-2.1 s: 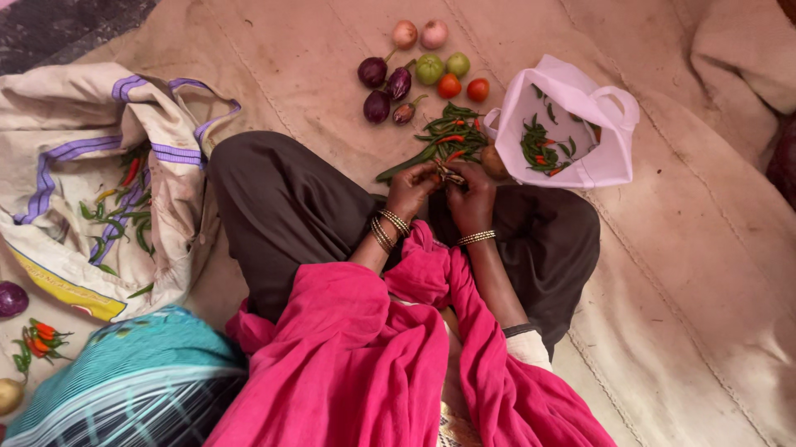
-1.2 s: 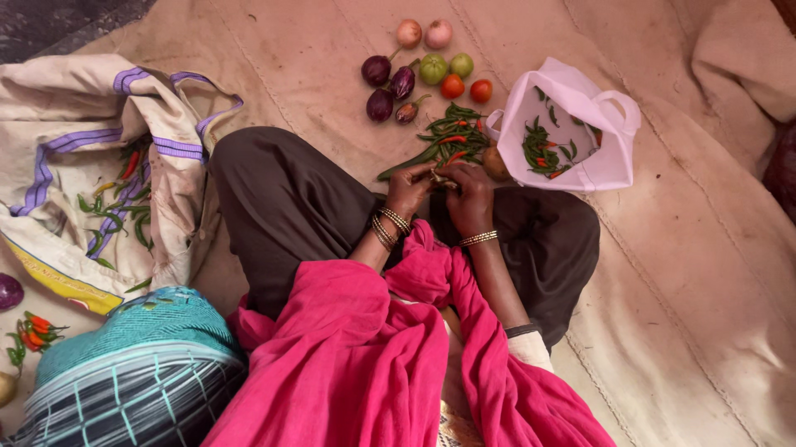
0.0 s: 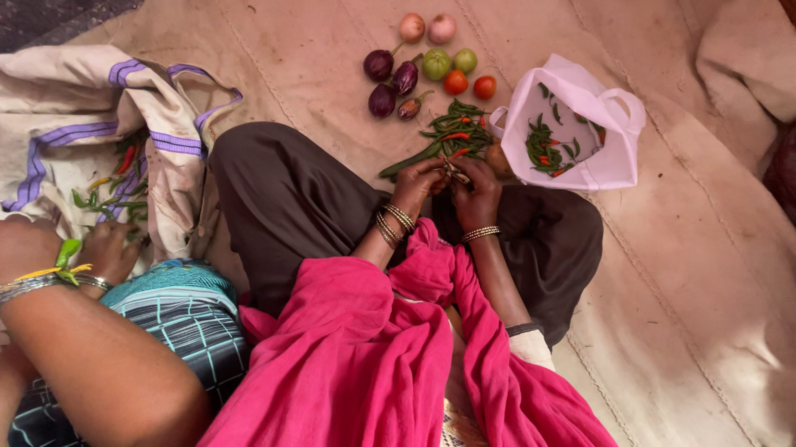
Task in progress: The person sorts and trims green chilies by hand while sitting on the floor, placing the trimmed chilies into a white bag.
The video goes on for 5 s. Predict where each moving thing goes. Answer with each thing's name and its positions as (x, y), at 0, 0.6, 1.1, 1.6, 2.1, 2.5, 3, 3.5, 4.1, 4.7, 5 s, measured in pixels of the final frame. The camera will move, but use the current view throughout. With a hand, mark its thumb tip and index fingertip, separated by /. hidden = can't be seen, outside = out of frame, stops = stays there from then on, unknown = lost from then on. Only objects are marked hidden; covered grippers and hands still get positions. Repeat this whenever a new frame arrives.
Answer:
small checked cloth: (459, 176) (471, 175) (451, 180) (457, 172) (459, 184) (454, 176) (457, 177) (495, 173) (485, 174) (554, 158) (582, 157)
white bag with handles: (572, 125) (572, 125) (572, 125) (572, 125) (572, 125) (572, 125) (572, 125) (572, 125) (572, 125) (599, 134) (594, 133)
small bunch of chilies: (448, 165) (450, 163) (441, 167) (444, 157) (444, 167) (442, 165) (444, 167) (418, 149) hidden hidden hidden
left hand: (441, 171)/(446, 162) (443, 171)/(447, 166) (438, 169)/(441, 161) (441, 171)/(445, 161) (439, 172)/(442, 160) (441, 171)/(445, 159) (438, 172)/(443, 159) (416, 152)/(419, 138) (448, 145)/(459, 132) (522, 151)/(531, 143) (558, 155)/(556, 139)
right hand: (458, 179)/(453, 159) (467, 171)/(470, 157) (457, 182)/(448, 164) (458, 177)/(453, 156) (461, 182)/(454, 164) (460, 178)/(450, 158) (458, 176)/(456, 158) (495, 166)/(499, 155) (483, 168)/(486, 156) (552, 163)/(561, 147) (579, 163)/(587, 147)

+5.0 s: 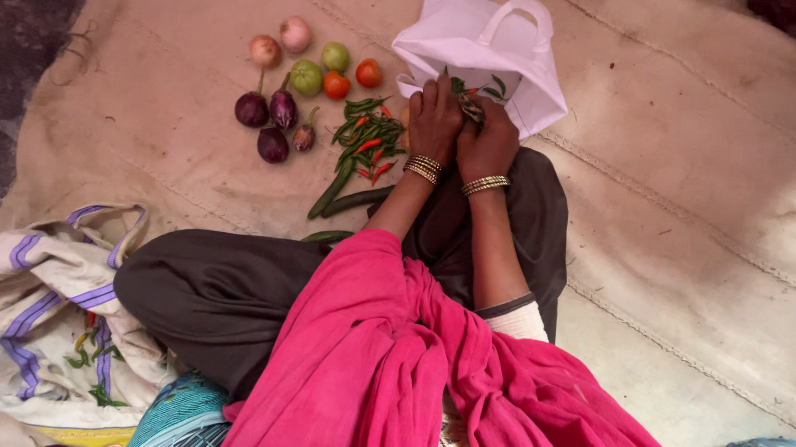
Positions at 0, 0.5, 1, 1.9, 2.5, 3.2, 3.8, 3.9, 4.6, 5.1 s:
small checked cloth: (471, 109) (465, 101) (469, 96) (486, 113) (474, 123) (484, 113) (455, 107) (455, 107) (392, 184) (369, 200)
white bag with handles: (481, 67) (475, 64) (471, 65) (475, 81) (471, 86) (471, 86) (468, 74) stops
left hand: (459, 107)/(450, 90) (450, 112)/(448, 111) (451, 107)/(452, 105) (449, 125)/(456, 119) (432, 128)/(437, 124) (437, 116)/(443, 110) (440, 101)/(444, 96) (435, 103)/(440, 92) (370, 179)/(370, 160) (369, 180)/(370, 162)
right hand: (472, 116)/(472, 96) (460, 107)/(467, 97) (468, 104)/(473, 90) (489, 103)/(496, 91) (473, 113)/(479, 97) (495, 105)/(505, 91) (455, 116)/(457, 100) (454, 115)/(455, 98) (390, 185)/(386, 167) (384, 199)/(361, 186)

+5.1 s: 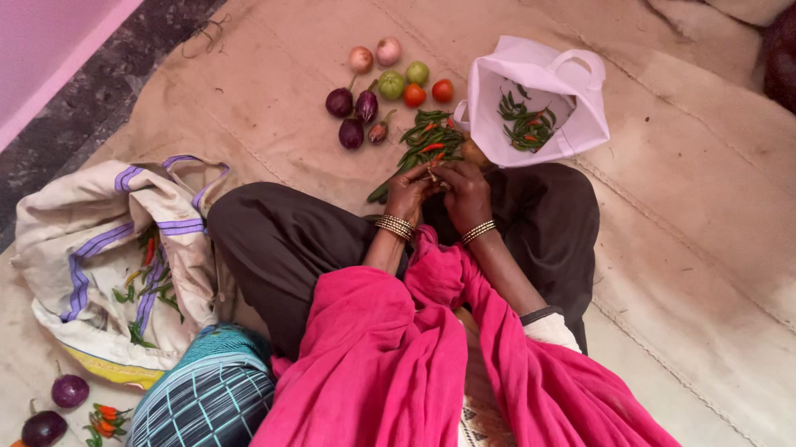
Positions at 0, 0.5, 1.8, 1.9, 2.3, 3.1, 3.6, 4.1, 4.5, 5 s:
small checked cloth: (438, 181) (451, 173) (438, 182) (455, 179) (432, 182) (434, 180) (430, 176) (439, 182) (427, 182) (438, 177)
right hand: (450, 183)/(435, 167) (452, 173)/(446, 155) (445, 187)/(437, 172) (453, 179)/(446, 162) (446, 182)/(432, 169) (442, 181)/(430, 165) (436, 175)/(425, 160) (436, 180)/(427, 167) (431, 180)/(417, 168) (443, 179)/(430, 165)

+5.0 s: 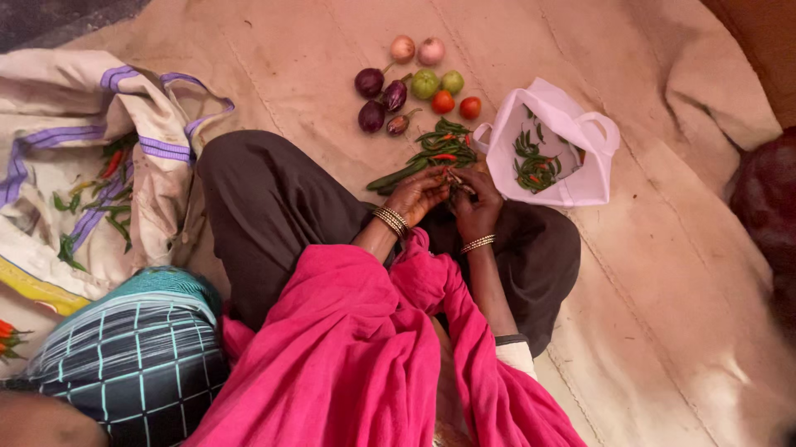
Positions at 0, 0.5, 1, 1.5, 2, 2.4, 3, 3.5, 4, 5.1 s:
right hand: (463, 188)/(458, 171) (458, 194)/(450, 178) (465, 191)/(458, 171) (465, 198)/(462, 178) (463, 193)/(458, 174) (472, 190)/(472, 170) (465, 193)/(464, 174) (463, 189)/(458, 172) (473, 181)/(476, 166) (459, 194)/(453, 178)

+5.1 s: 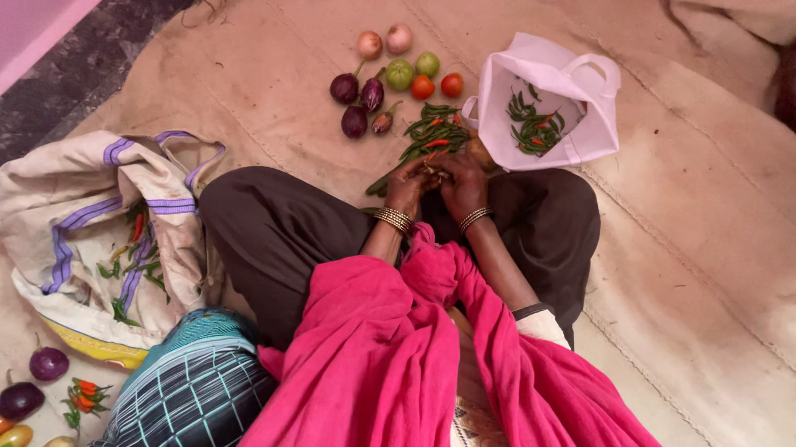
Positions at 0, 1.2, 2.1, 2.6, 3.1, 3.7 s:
small checked cloth: (437, 174) (443, 169) (477, 153) (553, 126) (557, 119) (440, 174)
left hand: (429, 172)/(432, 157) (430, 171)/(436, 158) (460, 152)/(465, 149) (545, 113)/(544, 113) (539, 116)/(541, 116) (436, 164)/(439, 145)
right hand: (447, 174)/(434, 160) (449, 174)/(439, 160) (476, 156)/(475, 141) (550, 127)/(563, 121) (557, 124)/(560, 109) (450, 174)/(435, 154)

